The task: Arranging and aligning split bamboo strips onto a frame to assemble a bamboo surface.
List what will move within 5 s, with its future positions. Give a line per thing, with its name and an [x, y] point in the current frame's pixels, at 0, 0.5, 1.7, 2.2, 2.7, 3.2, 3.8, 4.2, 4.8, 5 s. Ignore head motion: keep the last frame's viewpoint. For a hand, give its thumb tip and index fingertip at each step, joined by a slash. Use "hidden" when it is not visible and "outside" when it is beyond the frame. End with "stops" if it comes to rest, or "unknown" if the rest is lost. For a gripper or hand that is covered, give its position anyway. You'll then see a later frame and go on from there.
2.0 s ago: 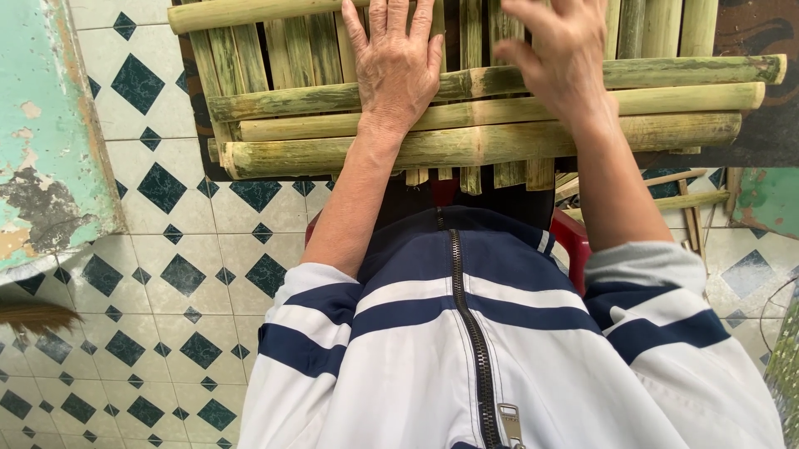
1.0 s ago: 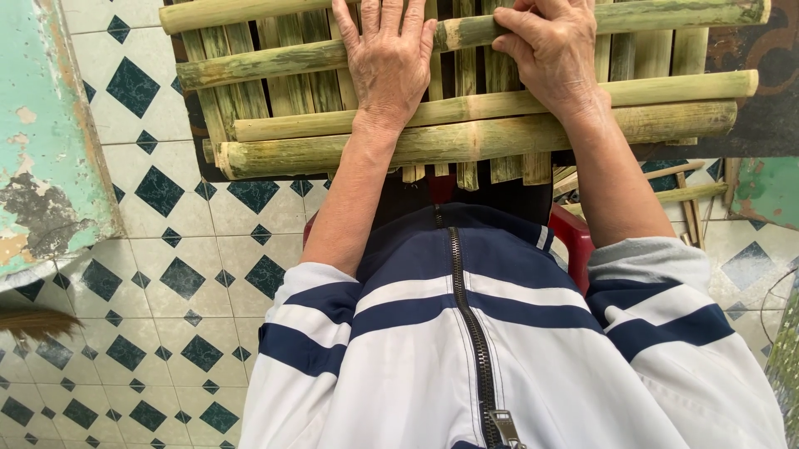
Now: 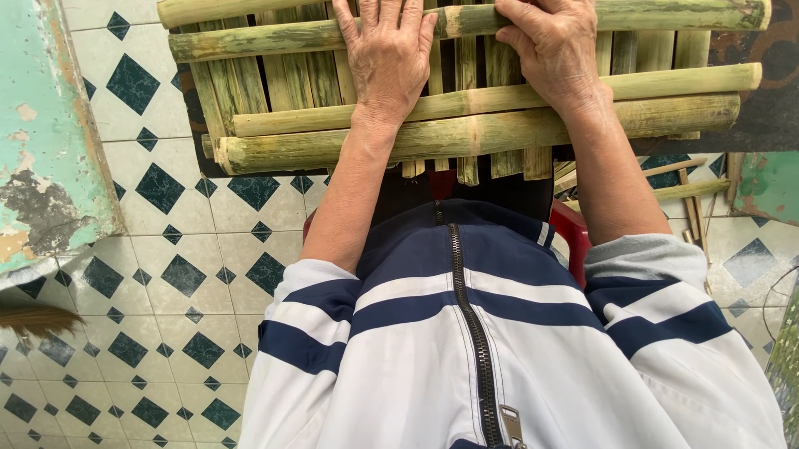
narrow light green bamboo strip: [494, 100] [494, 100] [494, 100] [494, 100] [494, 100] [487, 88] [480, 63] stops
left hand: [435, 15]/outside [437, 14]/outside [439, 14]/outside [439, 14]/outside [437, 15]/outside [416, 107]/[414, 97] [403, 76]/[409, 64] [400, 73]/[414, 65] [426, 147]/[411, 126] [418, 138]/[405, 119]
right hand: [495, 23]/[503, 3] [503, 26]/outside [505, 22]/outside [505, 20]/outside [493, 85]/[514, 56] [511, 85]/[523, 73] [502, 56]/[517, 46] [507, 54]/[524, 46] [520, 142]/[549, 106] [516, 136]/[546, 98]

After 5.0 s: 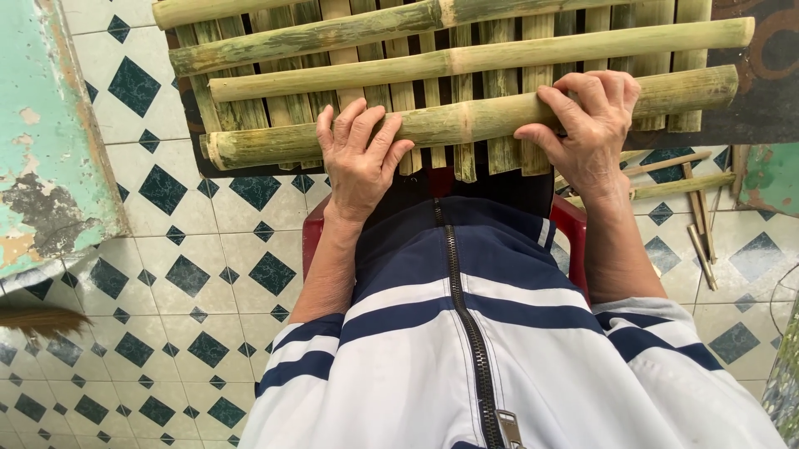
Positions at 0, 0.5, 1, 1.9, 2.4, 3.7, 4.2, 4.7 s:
narrow light green bamboo strip: [481, 59] [481, 59] [481, 59] [479, 58] [485, 62] [484, 73] stops
left hand: [412, 137]/[399, 117] [412, 144]/[395, 112] [407, 146]/[392, 114] [396, 102]/[385, 79] [389, 81]/[390, 66] [390, 94]/[390, 80] [389, 82]/[384, 63] [387, 47]/[366, 13]
right hand: [511, 132]/[541, 93] [494, 134]/[522, 96] [478, 147]/[501, 99] [507, 70]/[520, 56] [511, 61]/[523, 46] [502, 72]/[517, 59] [511, 59]/[528, 38] [521, 13]/[524, 8]

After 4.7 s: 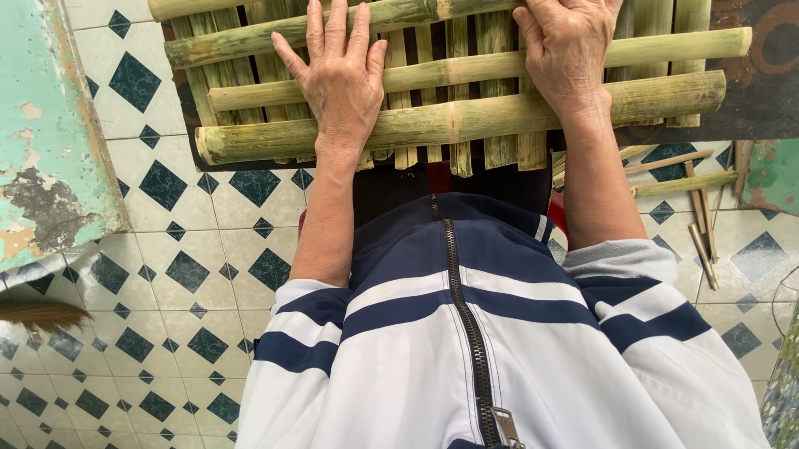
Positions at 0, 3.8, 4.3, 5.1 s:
dark green mottled bamboo strip: [459, 5] [468, 21] stops
pale yellow-green bamboo strip: [194, 4] [252, 10] [254, 10] [243, 16]
right hand: [519, 4]/outside outside outside/[555, 2] [491, 105]/[499, 59]

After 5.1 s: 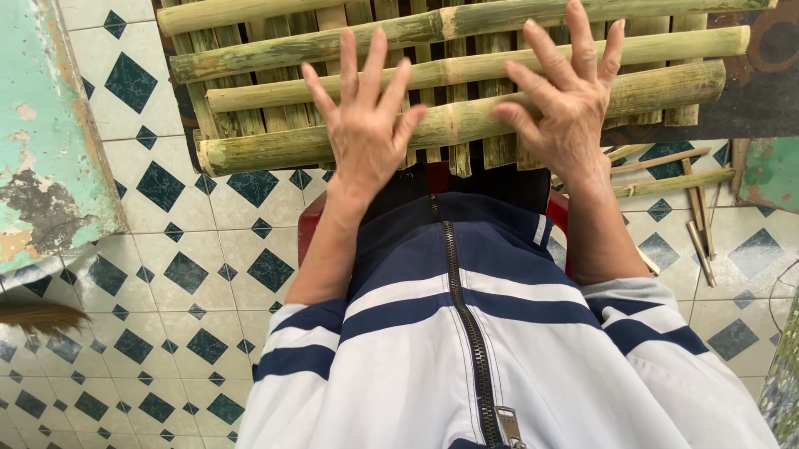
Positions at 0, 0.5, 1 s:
left hand: [432, 96]/[410, 55] [435, 147]/[412, 108] [436, 145]/[413, 108]
right hand: [492, 105]/[499, 59] [474, 146]/[501, 94] [474, 144]/[505, 99]

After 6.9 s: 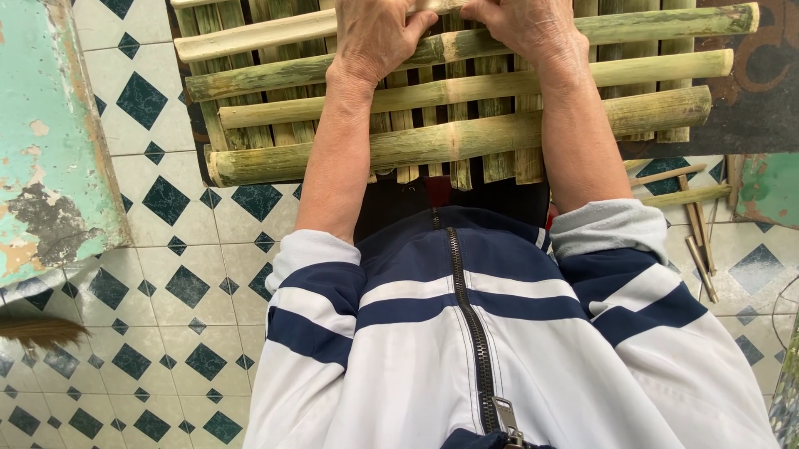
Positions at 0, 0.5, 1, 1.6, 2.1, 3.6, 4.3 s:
pale yellow-green bamboo strip: [437, 6] [437, 7] [334, 33] stops
left hand: [435, 13]/[412, 12] [433, 12]/[410, 24] [434, 54]/[417, 32] [418, 43]/[417, 43] [435, 67]/[419, 50] [453, 104]/[426, 82] [451, 82]/[440, 73]

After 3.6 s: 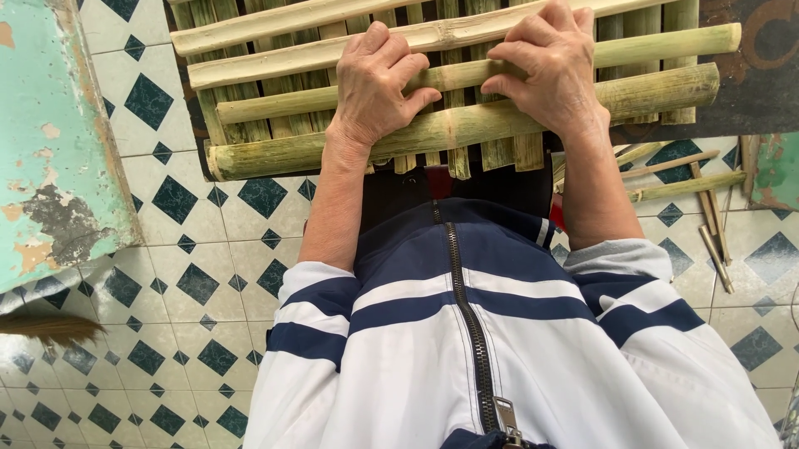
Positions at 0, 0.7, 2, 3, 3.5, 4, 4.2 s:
left hand: [446, 91]/[417, 70] [442, 69]/[431, 61] [441, 142]/[420, 121] [438, 114]/[426, 107] [441, 108]/[428, 106] [459, 150]/[444, 121] [456, 145]/[443, 120]
right hand: [469, 83]/[495, 55] [493, 53]/[507, 56] [482, 141]/[510, 100] [488, 119]/[517, 104] [487, 113]/[524, 104] [473, 159]/[499, 96] [470, 152]/[494, 99]

